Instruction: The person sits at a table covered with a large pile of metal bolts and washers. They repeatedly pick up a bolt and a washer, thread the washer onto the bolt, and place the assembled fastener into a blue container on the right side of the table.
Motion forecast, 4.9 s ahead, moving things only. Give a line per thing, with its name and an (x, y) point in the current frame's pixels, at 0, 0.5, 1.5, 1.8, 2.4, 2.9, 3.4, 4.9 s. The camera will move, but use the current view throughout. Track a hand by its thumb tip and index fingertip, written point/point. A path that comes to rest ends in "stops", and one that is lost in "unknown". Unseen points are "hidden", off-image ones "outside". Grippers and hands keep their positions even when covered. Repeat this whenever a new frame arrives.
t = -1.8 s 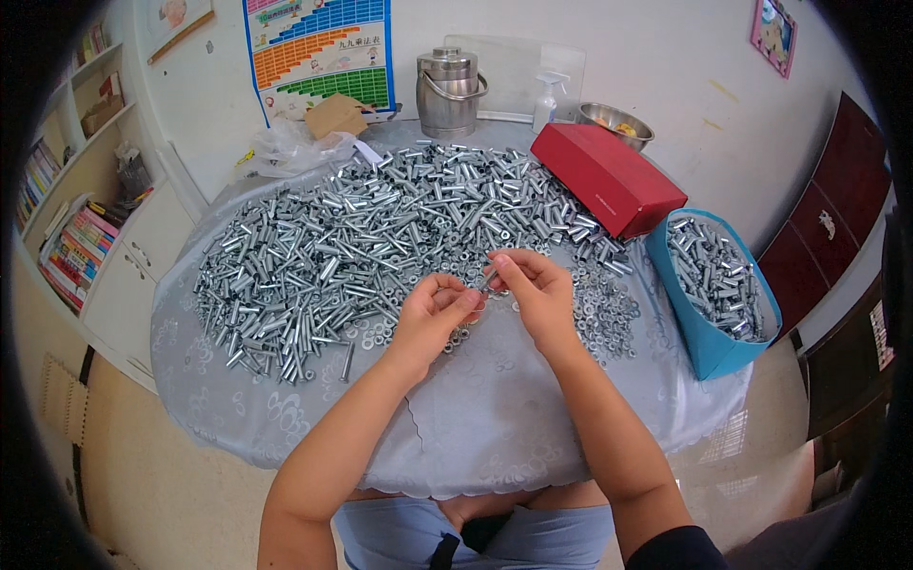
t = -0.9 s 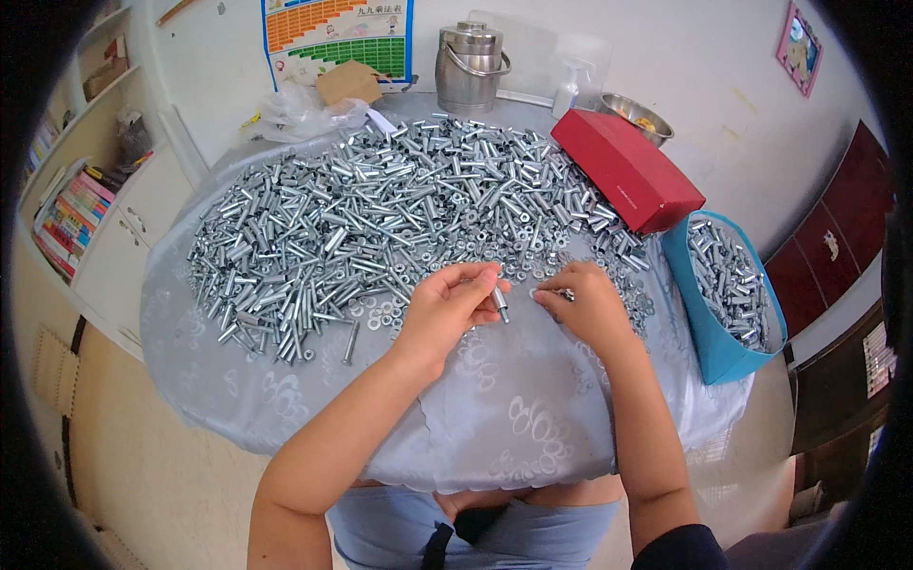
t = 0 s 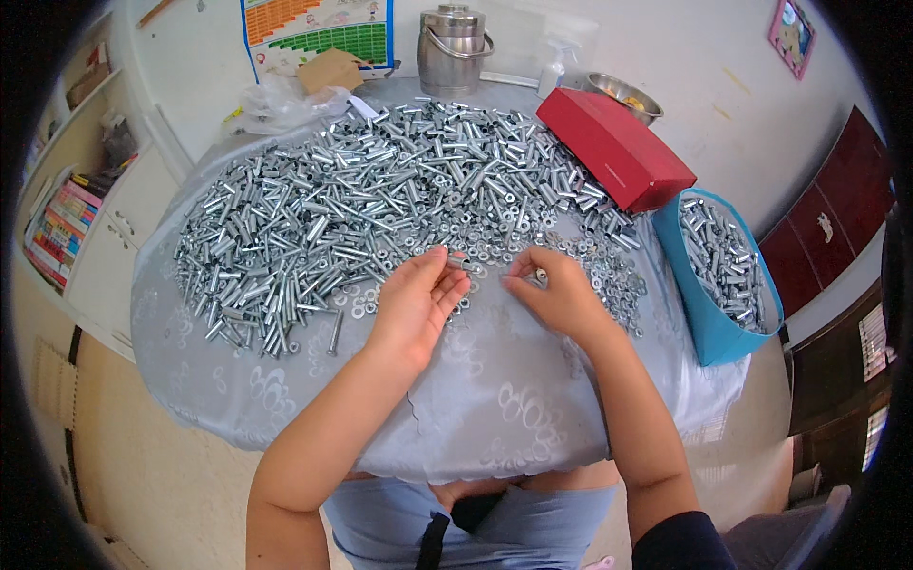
steel bolt with sleeve: (458, 264) (478, 277) (489, 280) (475, 269) (485, 276) stops
flat steel washer: (506, 278) (496, 281) (500, 283) (485, 269) (495, 279) (499, 282) (498, 284) (489, 280)
left hand: (439, 250)/(449, 254) (455, 263)/(463, 266) (469, 267)/(478, 273) (454, 260)/(465, 266) (464, 266)/(474, 270) (470, 267)/(477, 272) (469, 269)/(476, 275) (462, 267)/(470, 271)
right hand: (514, 285)/(518, 273) (503, 282)/(505, 270) (501, 294)/(506, 275) (538, 291)/(539, 275) (537, 288)/(536, 280) (519, 292)/(518, 280) (515, 295)/(518, 281) (545, 283)/(546, 269)

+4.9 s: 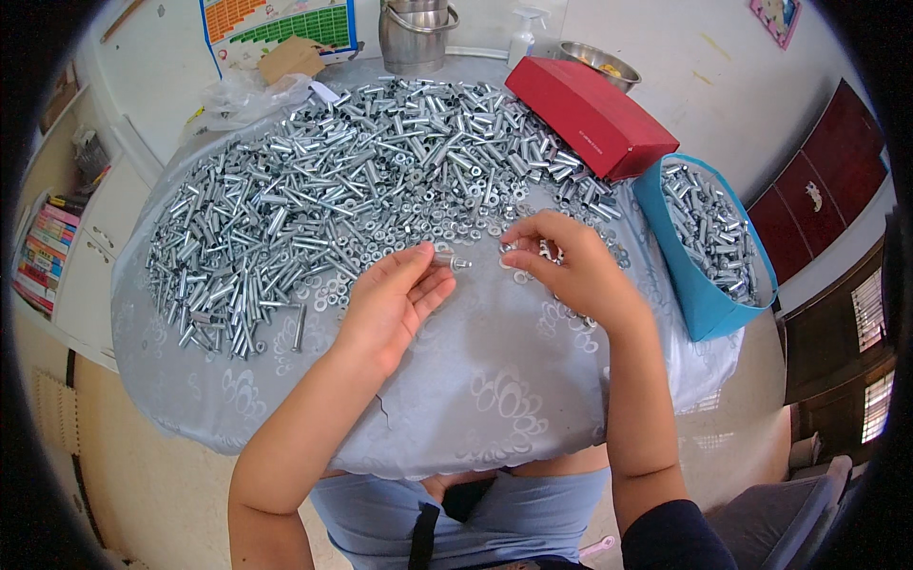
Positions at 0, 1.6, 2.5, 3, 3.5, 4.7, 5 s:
steel hex nut: (504, 249) (474, 267) (475, 265) (477, 268) (475, 274) (475, 270) hidden
right hand: (514, 261)/(515, 246) (470, 290)/(482, 271) (463, 290)/(484, 272) (471, 285)/(483, 268) (468, 290)/(482, 275) (464, 280)/(472, 268) (476, 254)/(475, 312)

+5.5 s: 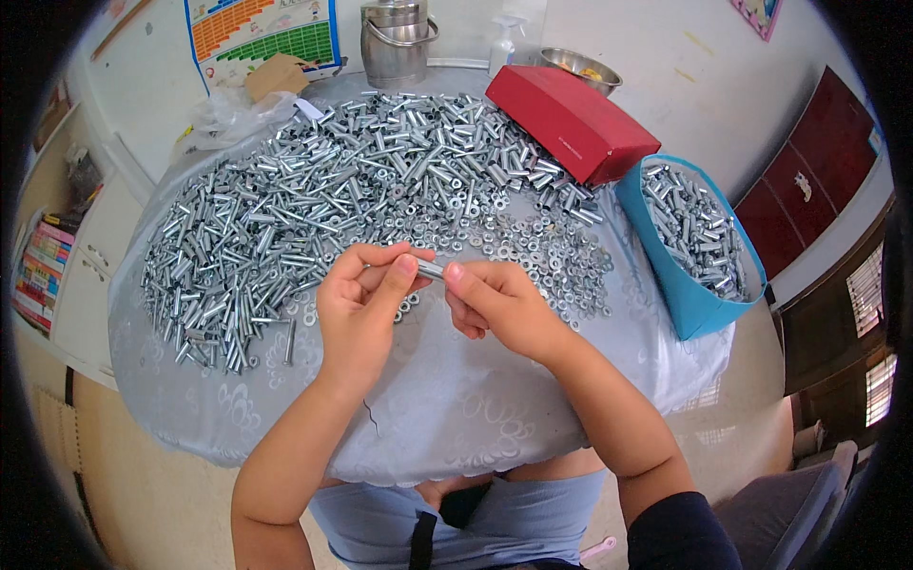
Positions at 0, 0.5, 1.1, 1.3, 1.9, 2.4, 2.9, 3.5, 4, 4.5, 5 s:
steel bolt with sleeve: (429, 269) (525, 190) hidden hidden hidden hidden hidden hidden hidden hidden hidden
steel bolt: hidden hidden hidden hidden hidden hidden (345, 264) (364, 244) (446, 244) (439, 225) (466, 225)
left hand: (407, 260)/(409, 252) (403, 250)/(411, 255) (388, 246)/(403, 254) (383, 245)/(395, 251) (284, 204)/(297, 207) (332, 287)/(335, 264) (339, 277)/(335, 260) (357, 227)/(349, 218) (374, 236)/(368, 230) (262, 235)/(252, 223) (376, 185)/(382, 163)
right hand: (448, 268)/(464, 317) (553, 192)/(541, 234) (605, 175)/(592, 187) (616, 181)/(609, 191) (497, 237)/(499, 233) (462, 253)/(464, 245) (434, 232)/(435, 229) (400, 291)/(394, 248) (457, 217)/(457, 224) (441, 222)/(444, 225) (476, 218)/(479, 213)

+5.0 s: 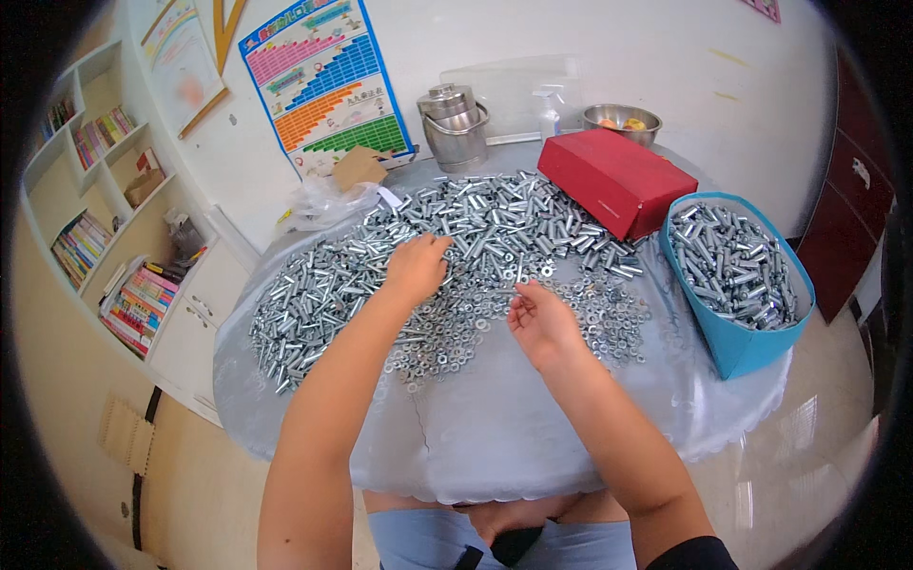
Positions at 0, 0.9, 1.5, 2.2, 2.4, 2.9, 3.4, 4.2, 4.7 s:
steel bolt: (514, 292) (522, 295) (505, 285) (499, 299) (490, 291) (487, 301) stops
steel sleeve tube: hidden (449, 248) (486, 301) (493, 308) hidden hidden hidden hidden hidden
left hand: (445, 263)/(448, 244) (456, 250)/(447, 240) (490, 308)/(482, 293) (505, 312)/(488, 298) (498, 302)/(486, 287) (479, 290)/(478, 280) (476, 290)/(475, 290) stops
right hand: (519, 285)/(526, 280) (519, 281)/(523, 281) (516, 265)/(517, 265) (501, 279)/(505, 274) (494, 292)/(496, 283) (542, 330)/(537, 316) (542, 330)/(541, 321) (531, 332)/(536, 320) (507, 315)/(505, 307)

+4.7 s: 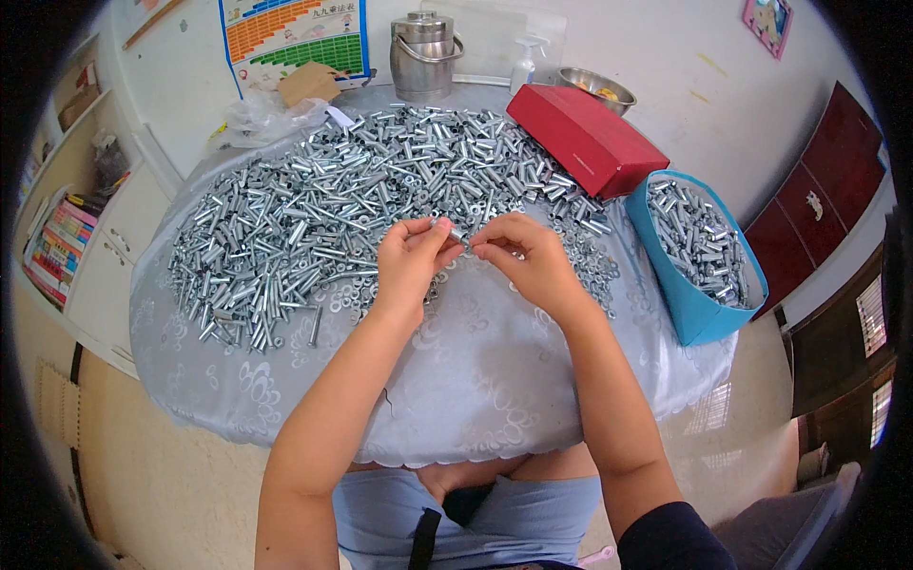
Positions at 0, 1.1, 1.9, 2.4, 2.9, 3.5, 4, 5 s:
steel bolt: (456, 239) (462, 250) (466, 254) (476, 263) (500, 274) (496, 275) (492, 269) (488, 270)
left hand: (443, 221)/(439, 225) (447, 223)/(458, 263) (450, 227)/(449, 278) (459, 229)/(453, 283) (486, 240)/(473, 296) (492, 246)/(469, 295) (489, 246)/(470, 293) (485, 253)/(467, 291)
right hand: (485, 254)/(482, 245) (484, 238)/(483, 227) (538, 291)/(530, 275) (528, 281)/(532, 272) (523, 267)/(520, 258) (513, 275)/(510, 261) (558, 281)/(558, 268) (567, 292)/(562, 280)

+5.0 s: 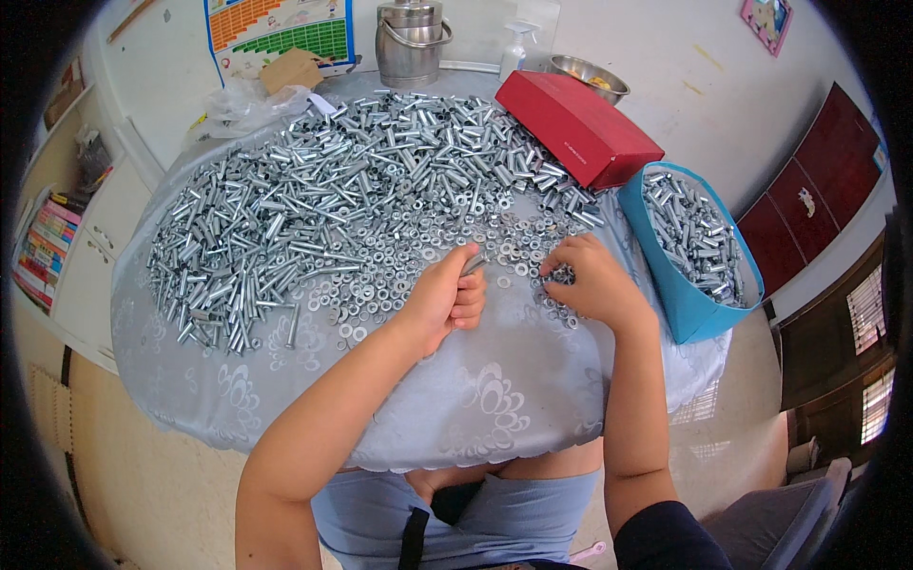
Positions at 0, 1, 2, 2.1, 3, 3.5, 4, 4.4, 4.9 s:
steel bolt: (474, 264) (492, 276) (503, 285) (503, 285) (503, 287) (499, 290) (502, 284) (498, 285) (489, 281)
steel hex nut: hidden (516, 260) (516, 285) (516, 285) hidden hidden (518, 283) hidden hidden
left hand: (471, 246)/(451, 287) (486, 253)/(462, 294) (487, 256)/(479, 308) (487, 256)/(480, 308) (493, 260)/(484, 312) (493, 261)/(482, 312) (488, 257)/(483, 310) (492, 260)/(488, 312) (485, 259)/(479, 296)
right hand: (557, 287)/(552, 274) (523, 273)/(524, 252) (514, 284)/(533, 309) (514, 284)/(535, 311) (510, 289)/(528, 318) (511, 298)/(520, 305) (511, 290)/(519, 295) (504, 289)/(518, 306) (498, 276)/(517, 307)

